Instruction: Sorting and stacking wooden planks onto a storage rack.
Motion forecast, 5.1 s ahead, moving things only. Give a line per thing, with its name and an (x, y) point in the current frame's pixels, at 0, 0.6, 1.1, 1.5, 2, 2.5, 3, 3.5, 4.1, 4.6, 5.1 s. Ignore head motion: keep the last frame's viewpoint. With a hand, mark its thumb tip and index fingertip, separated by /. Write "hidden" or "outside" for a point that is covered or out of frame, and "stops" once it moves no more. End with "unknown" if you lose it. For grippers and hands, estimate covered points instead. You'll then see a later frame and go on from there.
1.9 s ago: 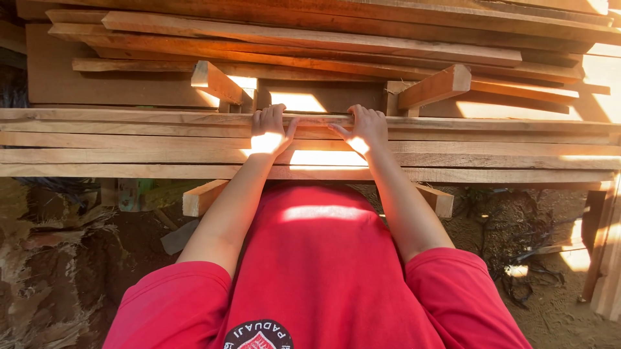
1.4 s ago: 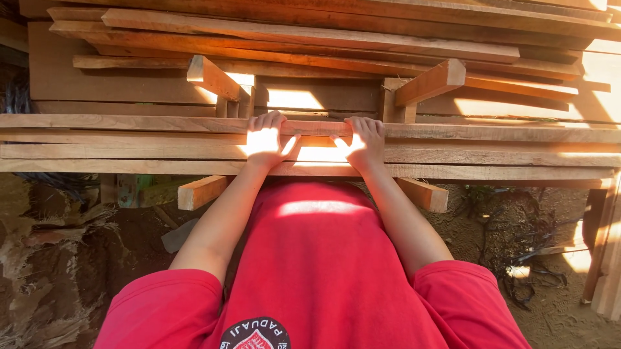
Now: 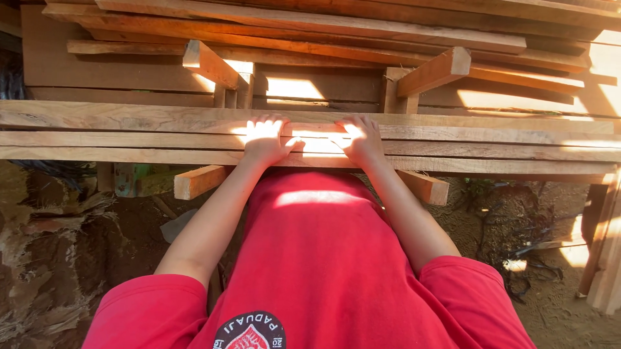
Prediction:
pale wooden plank: (312, 123) (317, 124) (315, 126) (317, 122) (315, 120) (316, 120) (314, 118) (302, 117) (301, 118) (301, 116) (310, 119)
left hand: (299, 141)/(289, 121) (306, 153)/(290, 125) (305, 150)/(297, 119) (306, 152)/(296, 113) (311, 158)/(295, 121) (312, 166)/(296, 124) (308, 167)/(300, 121) (306, 168)/(299, 122) (303, 169)/(296, 123) (306, 168)/(297, 120) (308, 103)/(294, 112)
right hand: (339, 144)/(338, 125) (327, 148)/(338, 126) (321, 142)/(331, 120) (323, 136)/(329, 121) (323, 146)/(330, 126) (324, 145)/(326, 129) (328, 134)/(329, 128) (303, 98)/(323, 117) (297, 109)/(322, 118) (298, 110)/(321, 119) (305, 105)/(317, 112)

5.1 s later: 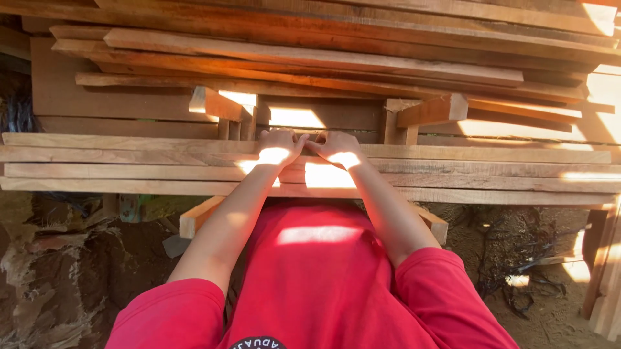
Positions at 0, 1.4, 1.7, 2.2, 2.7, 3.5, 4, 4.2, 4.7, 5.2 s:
dark brown wooden plank: hidden outside outside (353, 40) (346, 128) (329, 135) (323, 138) (324, 139) (323, 144) (321, 148)
left hand: (308, 137)/(295, 145) outside outside (304, 52)/(293, 32) (303, 135)/(299, 115) (303, 131)/(293, 128) (303, 145)/(291, 131) (302, 149)/(290, 131) (298, 159)/(290, 140) (297, 163)/(289, 141)
right hand: (306, 144)/(317, 148) outside outside (394, 57)/(414, 46) (361, 138)/(367, 121) (328, 130)/(343, 133) (324, 136)/(344, 137) (327, 143)/(343, 136) (325, 155)/(334, 142) (322, 152)/(334, 141)

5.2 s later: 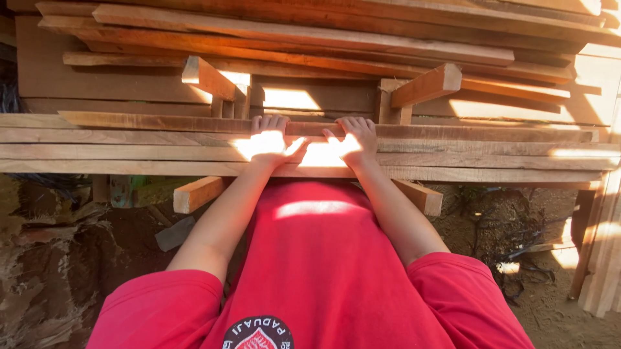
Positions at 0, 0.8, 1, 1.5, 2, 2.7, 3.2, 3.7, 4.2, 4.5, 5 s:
left hand: (298, 145)/(290, 122) (297, 137)/(289, 123) (297, 134)/(288, 124) (298, 141)/(291, 122) (297, 140)/(291, 121) (294, 139)/(291, 119) (313, 160)/(304, 127) (319, 176)/(314, 142) stops
right hand: (325, 133)/(337, 121) (326, 133)/(341, 124) (325, 140)/(341, 128) (328, 137)/(328, 119) (326, 131)/(326, 116) (316, 133)/(326, 120) stops

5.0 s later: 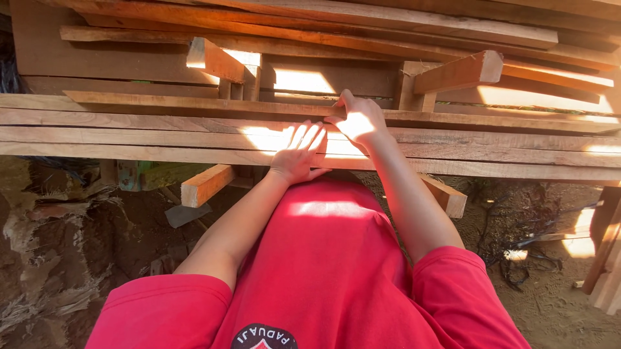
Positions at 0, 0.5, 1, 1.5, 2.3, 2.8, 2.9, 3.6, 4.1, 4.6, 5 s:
left hand: (331, 168)/(324, 130) (329, 168)/(326, 131) (328, 168)/(326, 129) (322, 119)/(308, 95) (316, 121)/(298, 108) (314, 128)/(301, 103) (315, 129)/(303, 103) (320, 128)/(306, 102) (320, 127)/(309, 100) (331, 141)/(320, 117) (328, 141)/(322, 123)
right hand: (332, 122)/(342, 109) (327, 115)/(327, 100) (325, 115)/(324, 101) (327, 115)/(328, 101) (333, 125)/(338, 112) (329, 122)/(336, 111) (328, 121)/(334, 110) (328, 119)/(334, 108) (326, 119)/(336, 112) stops

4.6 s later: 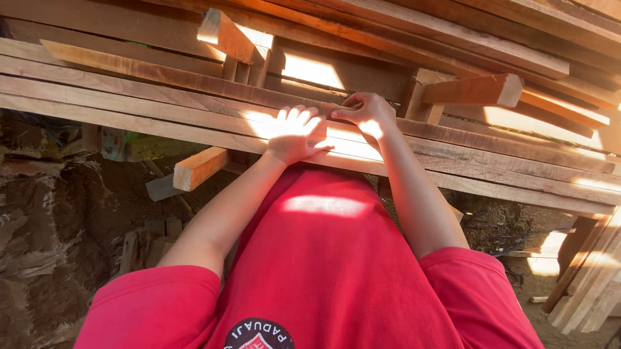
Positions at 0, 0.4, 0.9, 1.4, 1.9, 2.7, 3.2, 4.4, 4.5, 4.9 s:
dark brown wooden plank: (322, 109) (324, 113) (322, 111) (325, 117) (325, 114) (326, 113) (335, 94) (342, 91) (338, 90) (343, 85)
bunch of pale wooden planks: (314, 142) (314, 142) (314, 142) (314, 142) (315, 142) (317, 143) (326, 124) (331, 120) (329, 120) (332, 116)
left hand: (333, 139)/(325, 114) (329, 139)/(326, 119) (326, 136)/(322, 110) (334, 140)/(323, 101) (275, 148)/(278, 156) (282, 137)/(280, 137) (282, 111)/(278, 118) (324, 106)/(311, 74) stops
right hand: (330, 118)/(342, 110) (332, 118)/(342, 111) (329, 117)/(342, 108) (328, 100)/(344, 110) (383, 156)/(372, 157) (388, 154)/(374, 154) (391, 129)/(376, 133) (348, 106)/(371, 86) (349, 106)/(372, 85) (352, 103)/(375, 82)

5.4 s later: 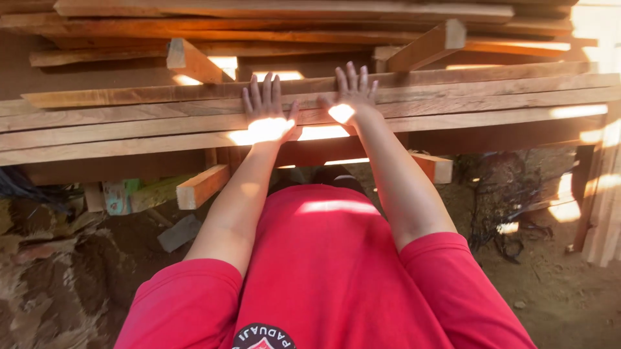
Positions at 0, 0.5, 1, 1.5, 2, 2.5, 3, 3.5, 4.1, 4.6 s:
dark brown wooden plank: (306, 86) (308, 87) (329, 84) (330, 80) (335, 84) (381, 78) (414, 75) (404, 66) (394, 50) (383, 59)
bunch of pale wooden planks: (306, 116) (306, 118) (312, 116) (308, 111) (305, 115) (339, 111) (362, 110) (337, 107) stops
left hand: (300, 101)/(278, 75) (357, 109)/(351, 79) (411, 127)/(397, 79) (415, 126)/(396, 78) (416, 128)/(397, 81) (475, 100)/(461, 69) (531, 101)/(524, 67) (524, 103)/(516, 70) (524, 105)/(514, 71) (530, 88)/(522, 64)
right hand: (330, 104)/(342, 68) (428, 106)/(444, 76) (450, 125)/(471, 76) (447, 124)/(469, 76) (447, 126)/(469, 80) (545, 102)/(567, 65) (579, 73)/(588, 57) (592, 53)/(578, 66) (557, 61)/(540, 74) (539, 69)/(525, 81)

